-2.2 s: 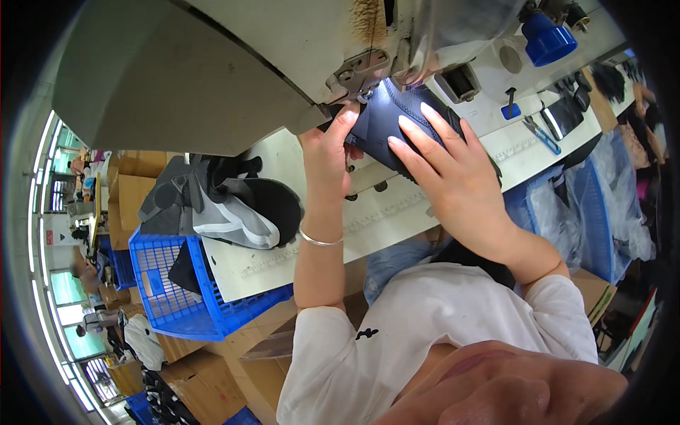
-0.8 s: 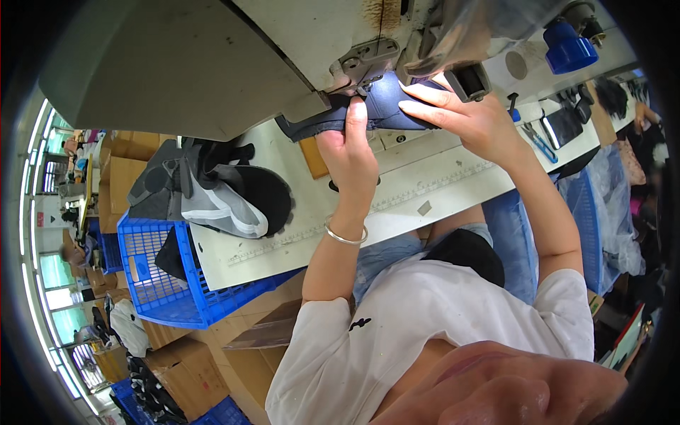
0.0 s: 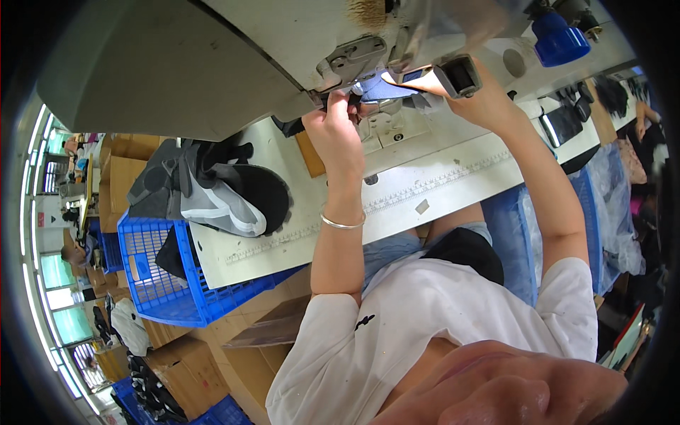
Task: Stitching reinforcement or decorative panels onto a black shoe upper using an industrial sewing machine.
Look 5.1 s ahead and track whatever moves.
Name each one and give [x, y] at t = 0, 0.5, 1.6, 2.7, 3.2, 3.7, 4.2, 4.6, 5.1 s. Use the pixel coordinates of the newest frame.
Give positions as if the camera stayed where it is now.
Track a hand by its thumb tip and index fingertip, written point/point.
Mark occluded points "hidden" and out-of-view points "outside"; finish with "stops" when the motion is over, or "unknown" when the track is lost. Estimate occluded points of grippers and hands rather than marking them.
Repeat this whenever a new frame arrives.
black boot upper: [374, 91] [317, 127] [409, 188] [420, 173] [421, 172] [412, 175] [395, 179] [379, 184] [359, 186]
left hand: [337, 88]/[353, 100] [284, 113]/[263, 106] [421, 288]/[427, 263] [430, 266]/[447, 252] [426, 263]/[442, 246] [391, 263]/[419, 244] [356, 275]/[383, 249] [317, 272]/[330, 245] [381, 276]/[386, 263]
right hand: [441, 85]/[408, 79] [419, 64]/[421, 54] [416, 99]/[406, 69] [417, 83]/[399, 76] [417, 76]/[407, 72] [415, 73]/[425, 78] [414, 78]/[428, 88] [416, 91]/[408, 91] [415, 96]/[401, 87]

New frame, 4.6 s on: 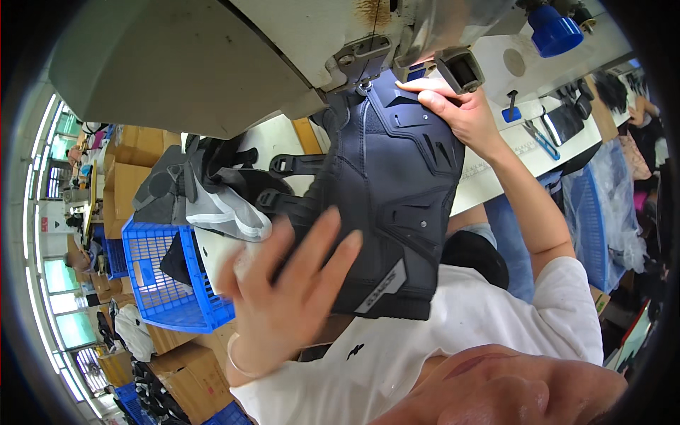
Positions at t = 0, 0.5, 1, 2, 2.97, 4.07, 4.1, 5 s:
black boot upper: [385, 186] [365, 188] [360, 182] [354, 175] [342, 160] [329, 139] [325, 139] [321, 135]
left hand: [325, 274]/[337, 247] [388, 277]/[393, 265] [385, 273]/[391, 258] [377, 267]/[385, 236] [365, 236]/[362, 206] [344, 173]/[354, 155] [341, 172]/[350, 155] [316, 164]/[329, 150]
right hand: [419, 92]/[411, 93] [418, 97]/[404, 89] [419, 90]/[409, 88] [413, 77]/[423, 88] [412, 62]/[407, 76] [415, 108]/[402, 88] [414, 109]/[401, 89] [406, 140]/[403, 101]

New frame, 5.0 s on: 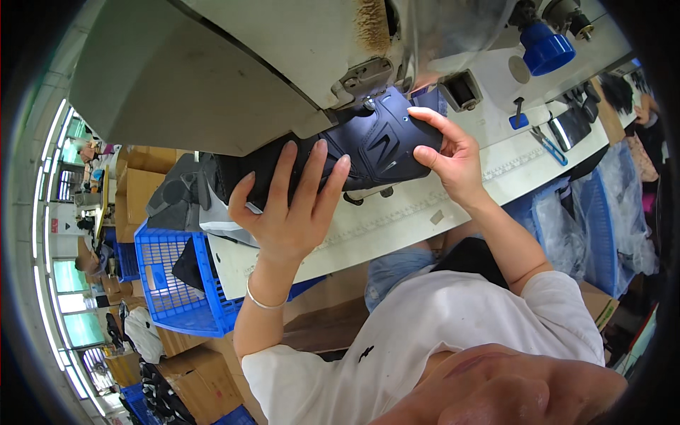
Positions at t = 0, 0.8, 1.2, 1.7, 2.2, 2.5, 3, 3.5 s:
black boot upper: [331, 147] [331, 145] [330, 142] [332, 148] [329, 154] [323, 155] stops
left hand: [327, 175]/[339, 162] [318, 167]/[334, 155] [321, 164]/[332, 149] [332, 173]/[348, 155] [361, 185]/[366, 179] [367, 180]/[371, 176] [381, 173]/[383, 176] [380, 166]/[383, 181]
right hand: [415, 151]/[410, 112] [412, 141]/[410, 106] [410, 137]/[409, 102] [418, 115]/[413, 88] [423, 88]/[411, 70] [419, 83]/[405, 72] [414, 74]/[402, 71] [408, 75]/[402, 74]

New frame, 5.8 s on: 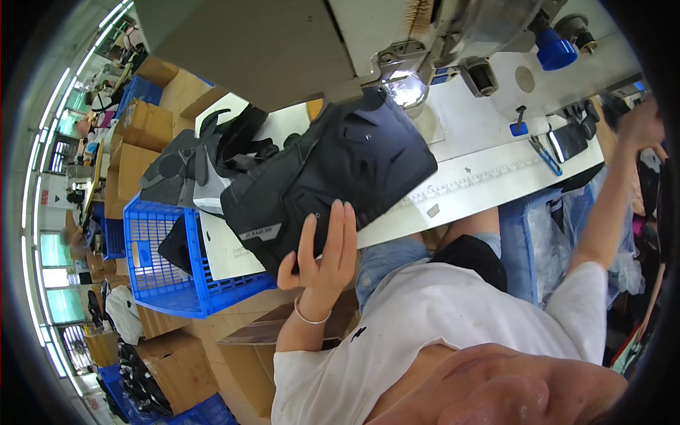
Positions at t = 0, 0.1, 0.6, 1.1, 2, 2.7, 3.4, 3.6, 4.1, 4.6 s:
black boot upper: [324, 178] [325, 181] [322, 179] [327, 179] [330, 181] [325, 171] [315, 144] [317, 136] [323, 127] [310, 120]
left hand: [338, 217]/[343, 206] [338, 230]/[344, 220] [343, 224]/[347, 216] [346, 223]/[349, 215] [354, 224]/[358, 219] [345, 207]/[351, 197] [316, 172]/[327, 158] [303, 161]/[317, 140] [295, 142]/[307, 119] [303, 128]/[298, 110]

